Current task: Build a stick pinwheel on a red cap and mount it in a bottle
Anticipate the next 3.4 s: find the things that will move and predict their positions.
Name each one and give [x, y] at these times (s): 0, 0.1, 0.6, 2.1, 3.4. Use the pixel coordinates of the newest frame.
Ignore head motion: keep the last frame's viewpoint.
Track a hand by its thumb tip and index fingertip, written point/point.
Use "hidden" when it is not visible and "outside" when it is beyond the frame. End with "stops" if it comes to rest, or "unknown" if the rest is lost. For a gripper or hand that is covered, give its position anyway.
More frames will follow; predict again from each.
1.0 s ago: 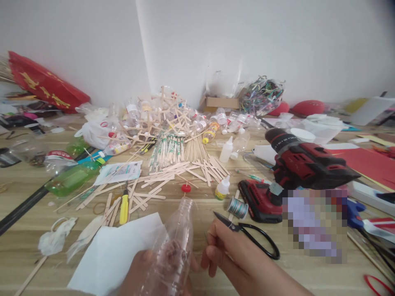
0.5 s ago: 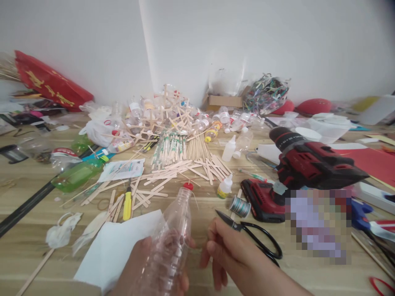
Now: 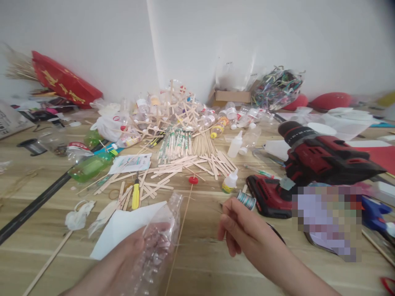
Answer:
clear plastic bottle: [154, 251] [150, 256] [136, 270] outside outside
wooden skewer with red cap: [183, 224] [183, 224] [183, 224] [179, 231] [199, 221]
length of thin thread: hidden hidden hidden [206, 256] [197, 210]
left hand: [147, 234]/[165, 228] [141, 242]/[158, 229] [131, 271]/[138, 239] [176, 225]/[174, 241] [203, 211]/[195, 222]
right hand: [219, 214]/[226, 227] [218, 216]/[223, 228] [204, 240]/[208, 246] [185, 207]/[182, 212] [198, 210]/[198, 197]

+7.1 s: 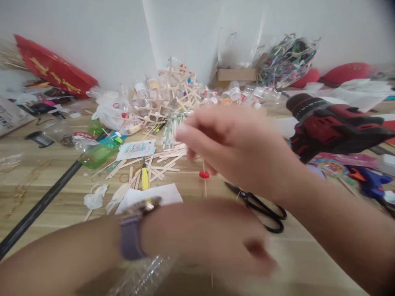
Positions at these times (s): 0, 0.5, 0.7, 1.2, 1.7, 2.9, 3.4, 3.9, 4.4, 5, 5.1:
wooden skewer with red cap: [206, 192] [206, 192] [206, 192] [206, 192] [206, 192] [206, 192] [206, 192] [210, 211] [212, 209] [209, 212] [208, 213]
length of thin thread: hidden [222, 225] [220, 224] [216, 227] [216, 229] [193, 217] [193, 208] [204, 178] [191, 195] [206, 185] [206, 187]
right hand: [179, 134]/[185, 153] [212, 193]/[204, 191] [211, 192]/[201, 189] [208, 196]/[200, 197] [213, 194]/[206, 196] [212, 195]/[209, 199] [206, 196]/[202, 200] [212, 185]/[203, 178] [212, 181]/[203, 167] [211, 184]/[202, 163] [212, 184]/[203, 162]

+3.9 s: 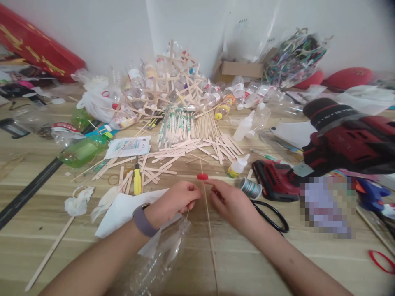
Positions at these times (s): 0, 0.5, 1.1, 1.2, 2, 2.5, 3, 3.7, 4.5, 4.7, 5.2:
wooden skewer with red cap: [209, 220] [211, 221] [209, 234] [208, 236] [201, 221] [199, 217] [202, 221] [200, 227] [201, 221] stops
length of thin thread: [204, 184] [189, 202] [206, 193] [206, 195] [205, 195] [200, 192] [202, 192] [193, 214] [207, 195] [206, 195] [193, 211]
left hand: [202, 195]/[195, 201] [205, 187]/[200, 194] [208, 190]/[202, 197] [208, 193]/[203, 199] [203, 194]/[197, 200] [201, 189]/[195, 197] [202, 192]/[197, 198] [207, 195]/[204, 200] [217, 194]/[205, 199] [216, 194]/[203, 200] [211, 189]/[200, 196]
right hand: [212, 192]/[202, 183] [212, 188]/[203, 171] [211, 191]/[202, 168] [212, 192]/[203, 167] [212, 193]/[208, 198] [209, 195]/[204, 199] [210, 192]/[203, 195] [209, 190]/[199, 189] [201, 190]/[195, 188] [203, 189]/[201, 190] [206, 189]/[203, 190]

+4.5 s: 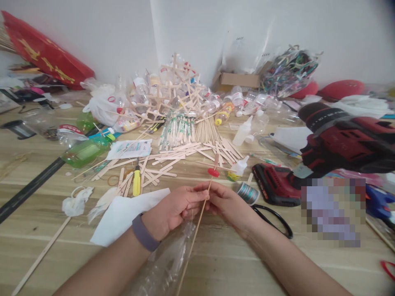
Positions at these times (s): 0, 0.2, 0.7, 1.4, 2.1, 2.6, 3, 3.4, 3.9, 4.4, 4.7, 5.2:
wooden skewer with red cap: [201, 217] [200, 217] [201, 217] [202, 220] [206, 227] [212, 220] [207, 224] [199, 227] stops
length of thin thread: [207, 196] [206, 196] [193, 212] [219, 235] [197, 215] [201, 220] [199, 221] [197, 216] [191, 218] [194, 218] [204, 199] [206, 194]
left hand: [217, 194]/[205, 200] [216, 194]/[203, 201] [211, 189]/[200, 197] [214, 191]/[204, 202] [212, 192]/[206, 196] [219, 198]/[206, 201] [217, 194]/[208, 198] [212, 192]/[202, 197] [206, 196]/[195, 200] [209, 194]/[207, 202] [208, 199]/[212, 204] [205, 194]/[203, 203]
right hand: [201, 191]/[194, 190] [203, 190]/[201, 192] [206, 190]/[203, 192] [209, 188]/[207, 193] [211, 189]/[208, 198] [204, 195]/[194, 188] [209, 193]/[208, 200] [210, 198]/[202, 202] [212, 203]/[208, 210] [210, 203]/[206, 211] [207, 193]/[208, 204] [206, 195]/[199, 196]

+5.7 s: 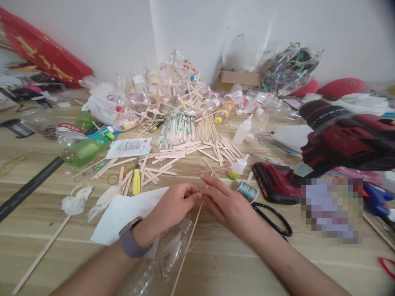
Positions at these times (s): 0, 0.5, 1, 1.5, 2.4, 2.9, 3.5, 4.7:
wooden skewer with red cap: [196, 222] [203, 225] [196, 223] [196, 222] [199, 222] [211, 218] [209, 217] [196, 228]
length of thin thread: [203, 196] [204, 195] [194, 216] [194, 214] [204, 195] [209, 195] [208, 194] [206, 225]
left hand: [203, 193]/[198, 204] [200, 196]/[200, 203] [205, 192]/[202, 200] [207, 191]/[201, 199] [208, 191]/[201, 198] [203, 198]/[202, 205] [198, 201]/[203, 203] [203, 204]/[209, 203]
right hand: [207, 196]/[201, 199] [208, 197]/[208, 205] [207, 194]/[202, 198] [208, 193]/[201, 196] [210, 189]/[209, 190] [218, 184]/[222, 192] [215, 185]/[213, 190] [213, 183]/[212, 184]

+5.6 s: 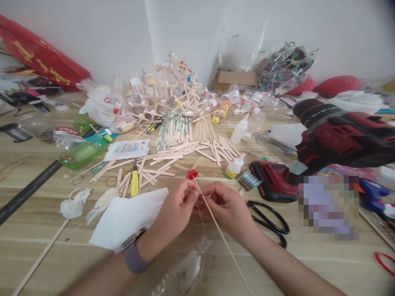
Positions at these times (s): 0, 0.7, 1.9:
left hand: [201, 189]/[199, 195] [201, 202]/[198, 205] [200, 204]/[203, 213]
right hand: [201, 196]/[202, 200] [205, 201]/[204, 202] [212, 200]/[209, 207]

